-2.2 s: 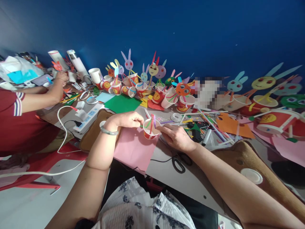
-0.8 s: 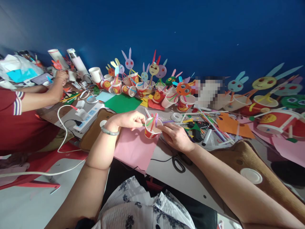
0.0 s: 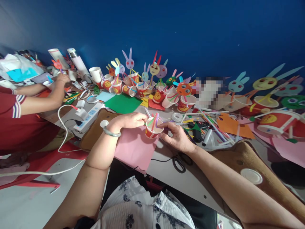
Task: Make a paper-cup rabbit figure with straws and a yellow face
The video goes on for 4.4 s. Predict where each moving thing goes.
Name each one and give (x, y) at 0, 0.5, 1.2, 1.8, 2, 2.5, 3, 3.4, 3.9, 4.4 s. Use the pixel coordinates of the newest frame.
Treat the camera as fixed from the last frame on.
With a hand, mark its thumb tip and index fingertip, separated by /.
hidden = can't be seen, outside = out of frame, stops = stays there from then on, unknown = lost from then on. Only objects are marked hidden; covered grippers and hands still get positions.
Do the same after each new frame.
left hand: (144, 123)/(143, 126) (151, 123)/(143, 126) (154, 132)/(149, 132) (152, 129)/(153, 129) (151, 128)/(152, 129) (152, 126)/(152, 128) (153, 125)/(151, 128) stops
right hand: (161, 133)/(158, 128) (157, 134)/(157, 131) (157, 138)/(157, 135) (157, 138)/(157, 134) stops

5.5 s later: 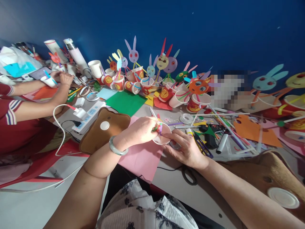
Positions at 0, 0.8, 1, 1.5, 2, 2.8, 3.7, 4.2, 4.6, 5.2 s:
red paper cup with colored straws: (162, 134) (160, 132) (160, 133) (159, 132) (158, 130) (155, 133) (156, 133) stops
left hand: (156, 130)/(157, 133) (154, 129)/(153, 129) (154, 129)/(154, 129) (157, 131)/(156, 131) (163, 122)/(165, 122) (161, 128)/(163, 129) (164, 127)/(160, 130) (163, 127)/(158, 131) (163, 127)/(159, 131) (163, 129)/(161, 132)
right hand: (164, 144)/(162, 137) (168, 134)/(168, 134) (170, 134)/(168, 135) (172, 133)/(168, 134) (173, 133)/(165, 132) (169, 135)/(164, 131) (172, 134)/(166, 131) (172, 134)/(166, 131) (172, 133)/(168, 131) (173, 136)/(167, 135)

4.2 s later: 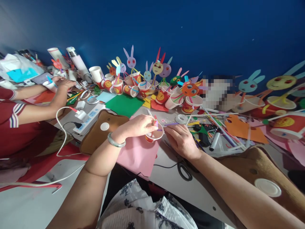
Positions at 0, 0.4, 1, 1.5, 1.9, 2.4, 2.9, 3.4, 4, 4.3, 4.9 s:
red paper cup with colored straws: (154, 133) (155, 133) (154, 134) (156, 138) (155, 140) (155, 140) (156, 139) (156, 139) (157, 137) stops
left hand: (159, 126)/(155, 130) (159, 127)/(156, 130) (159, 128)/(158, 131) (162, 133)/(160, 135) (161, 135)/(161, 134) (160, 135)/(161, 136) (160, 135)/(160, 134) (160, 134)/(159, 135) (158, 133)/(157, 135) (158, 131)/(160, 132) (156, 130)/(159, 132)
right hand: (168, 133)/(162, 130) (167, 132)/(164, 130) (169, 135)/(163, 133) (164, 140)/(164, 138) (158, 145)/(161, 138) (157, 147)/(159, 134) (157, 146)/(158, 132) (158, 145)/(159, 133) (158, 144)/(160, 134) (158, 143)/(162, 135) (160, 143)/(162, 136)

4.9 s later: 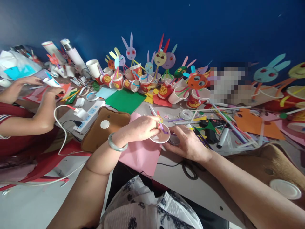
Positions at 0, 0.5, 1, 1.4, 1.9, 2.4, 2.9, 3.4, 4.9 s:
red paper cup with colored straws: (159, 134) (157, 131) (156, 132) (156, 132) (155, 132) (155, 132) (158, 131) (162, 130) (168, 131)
left hand: (159, 128)/(162, 130) (161, 126)/(160, 130) (158, 127)/(159, 132) (159, 127)/(159, 131) (159, 127)/(159, 129) (158, 128)/(161, 129) (159, 118)/(155, 121) (154, 138)/(147, 137) (159, 130)/(159, 132)
right hand: (164, 141)/(166, 133) (168, 130)/(167, 131) (168, 133)/(164, 136) (168, 135)/(168, 135) (168, 133)/(166, 131) (166, 134)/(166, 131) (163, 140)/(166, 123) (162, 140)/(164, 120) (171, 126)/(167, 127)

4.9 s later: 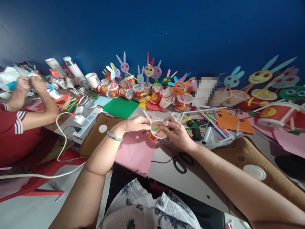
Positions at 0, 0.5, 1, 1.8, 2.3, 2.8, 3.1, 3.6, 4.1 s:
left hand: (150, 130)/(150, 132) (148, 127)/(142, 127) (146, 129)/(143, 129) (151, 130)/(150, 131) (160, 125)/(162, 122) (160, 122)/(162, 123) (159, 125)/(161, 121) (161, 125)/(160, 122) (164, 128)/(162, 124)
right hand: (160, 126)/(157, 128) (160, 126)/(156, 127) (160, 127)/(156, 129) (159, 128)/(163, 131) (159, 129)/(158, 130) (159, 129)/(157, 129) (160, 128)/(158, 129) (161, 126)/(164, 124) (162, 124)/(164, 126)

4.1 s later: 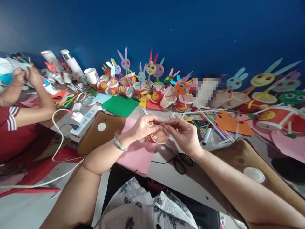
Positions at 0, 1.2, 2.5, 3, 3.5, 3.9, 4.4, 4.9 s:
red paper cup with colored straws: (158, 136) (155, 138) (154, 135) (155, 137) (155, 135) (153, 134) (152, 132) (154, 131)
left hand: (166, 128)/(163, 125) (165, 129)/(160, 128) (163, 127)/(160, 124) (158, 128)/(158, 128) (158, 126)/(158, 123) (159, 124)/(159, 123) (157, 120)/(155, 120) (161, 123)/(158, 121)
right hand: (163, 125)/(165, 126) (162, 130)/(164, 132) (161, 127)/(163, 128) (164, 129)/(165, 131) (161, 127)/(162, 128) (163, 126)/(162, 126) (153, 137)/(159, 125) (152, 137)/(157, 124)

